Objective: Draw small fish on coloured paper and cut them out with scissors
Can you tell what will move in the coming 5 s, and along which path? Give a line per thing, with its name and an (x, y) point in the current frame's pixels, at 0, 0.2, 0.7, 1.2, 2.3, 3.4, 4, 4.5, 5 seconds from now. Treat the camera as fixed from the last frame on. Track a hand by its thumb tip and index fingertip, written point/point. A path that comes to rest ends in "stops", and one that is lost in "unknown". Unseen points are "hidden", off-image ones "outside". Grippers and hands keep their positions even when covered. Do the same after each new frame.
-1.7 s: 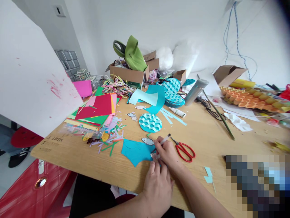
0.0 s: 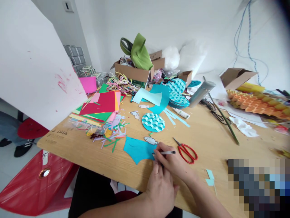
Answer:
grey pen with black ends: (165, 153) (166, 155) (167, 156) (167, 156) (168, 149) (168, 148) (171, 147) (184, 147) (195, 149)
left hand: (178, 183)/(170, 161) (178, 182)/(170, 160) (176, 180)/(169, 163) (175, 179)/(167, 164) (175, 179)/(167, 159) (175, 180)/(166, 161) (175, 180)/(165, 161) (174, 180)/(166, 161) (173, 178)/(167, 161)
right hand: (155, 150)/(157, 155) (156, 152)/(158, 158) (156, 153)/(159, 159) (156, 153)/(161, 160) (159, 145)/(161, 151) (159, 144)/(161, 150) (162, 144)/(165, 150) (174, 140)/(175, 148) (188, 139)/(183, 146)

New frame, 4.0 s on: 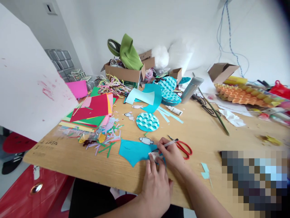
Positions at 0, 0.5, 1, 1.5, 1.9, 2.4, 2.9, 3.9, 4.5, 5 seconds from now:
grey pen with black ends: (165, 145) (178, 144) (188, 145) (184, 146) (168, 147) (163, 154) (162, 151) (154, 145) (155, 137) (163, 143)
pinkish-white paper fish cutout: (155, 156) (155, 156) (155, 156) (155, 156) (155, 156) (155, 155) (154, 155) (138, 110) stops
left hand: (172, 178)/(162, 160) (172, 178)/(162, 160) (170, 176)/(164, 160) (168, 177)/(163, 162) (169, 179)/(163, 163) (152, 181)/(156, 180) (120, 164)/(124, 160) (121, 162)/(124, 161) (121, 161)/(124, 160) (137, 156)/(142, 154)
right hand: (157, 143)/(160, 149) (168, 138)/(169, 146) (180, 136)/(177, 143) (176, 137)/(168, 134) (160, 145)/(157, 142) (159, 160)/(155, 153) (156, 153)/(153, 149) (149, 143)/(148, 140) (152, 137)/(150, 134) (155, 144)/(157, 143)

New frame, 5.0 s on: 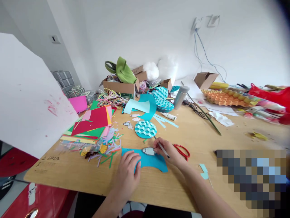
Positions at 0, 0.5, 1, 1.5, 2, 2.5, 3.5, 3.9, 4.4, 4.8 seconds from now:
grey pen with black ends: (162, 148) (158, 152) (165, 152) (166, 154) (166, 155) (167, 155) (164, 157) (161, 155) stops
left hand: (139, 162)/(143, 159) (145, 167)/(148, 160) (147, 167)/(148, 160) (147, 167)/(148, 159) (147, 166)/(148, 159) (148, 167)/(148, 159) (150, 168)/(150, 160) stops
right hand: (155, 150)/(156, 149) (153, 151)/(152, 151) (159, 150)/(157, 152) (159, 151)/(156, 155) (159, 152)/(155, 155) (159, 153)/(156, 155) (157, 152)/(154, 155) stops

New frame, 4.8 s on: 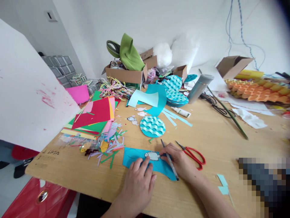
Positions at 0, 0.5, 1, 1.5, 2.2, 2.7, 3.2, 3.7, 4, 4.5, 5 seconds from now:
grey pen with black ends: (169, 160) (169, 160) (169, 160) (169, 160) (170, 159) (179, 145) (154, 143) (154, 144) (154, 144) (155, 142) (157, 142)
left hand: (154, 175)/(153, 165) (154, 175)/(153, 164) (154, 174)/(153, 162) (155, 173)/(155, 160) (154, 173)/(155, 160) (162, 174)/(155, 160) (161, 173)/(155, 160) (161, 173)/(155, 160) (161, 173)/(155, 160) (164, 175)/(155, 160) (161, 171)/(156, 158)
right hand: (162, 155)/(160, 157) (162, 155)/(160, 157) (162, 155)/(160, 156) (162, 155)/(160, 157) (162, 154)/(160, 155) (169, 143)/(163, 145) (146, 143)/(148, 147) (147, 143)/(148, 148) (147, 144)/(148, 148) (149, 142)/(150, 147) (151, 141)/(153, 147)

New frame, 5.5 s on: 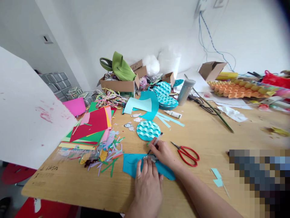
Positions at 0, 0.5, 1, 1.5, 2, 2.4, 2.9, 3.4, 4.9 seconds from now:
grey pen with black ends: (155, 144) (157, 143) (158, 142) (160, 143) (163, 145) (164, 146) (164, 146) stops
right hand: (149, 144)/(151, 148) (151, 143)/(153, 149) (153, 143)/(153, 148) (153, 147)/(156, 150) (155, 148)/(158, 151) (157, 148)/(159, 151) (157, 148)/(159, 152) (158, 149)/(161, 152) (160, 150)/(163, 153)

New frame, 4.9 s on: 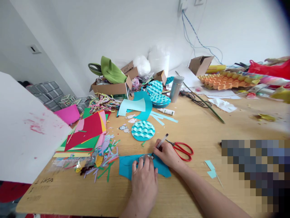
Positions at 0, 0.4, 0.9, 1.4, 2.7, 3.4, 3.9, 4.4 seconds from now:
grey pen with black ends: (160, 144) (161, 144) (160, 144) (165, 149) (168, 156) (168, 164) (164, 160) (164, 161)
left hand: (154, 167)/(152, 157) (154, 167)/(152, 157) (157, 169)/(152, 164) (148, 162)/(150, 164) (148, 161)/(152, 163) (151, 160)/(150, 164) (151, 160)/(151, 163) (150, 160)/(152, 163)
right hand: (154, 148)/(157, 151) (156, 148)/(159, 150) (155, 148)/(158, 151) (157, 151)/(159, 155) (159, 155)/(161, 159) (158, 160)/(160, 166) (156, 157)/(160, 163) (156, 157)/(159, 164)

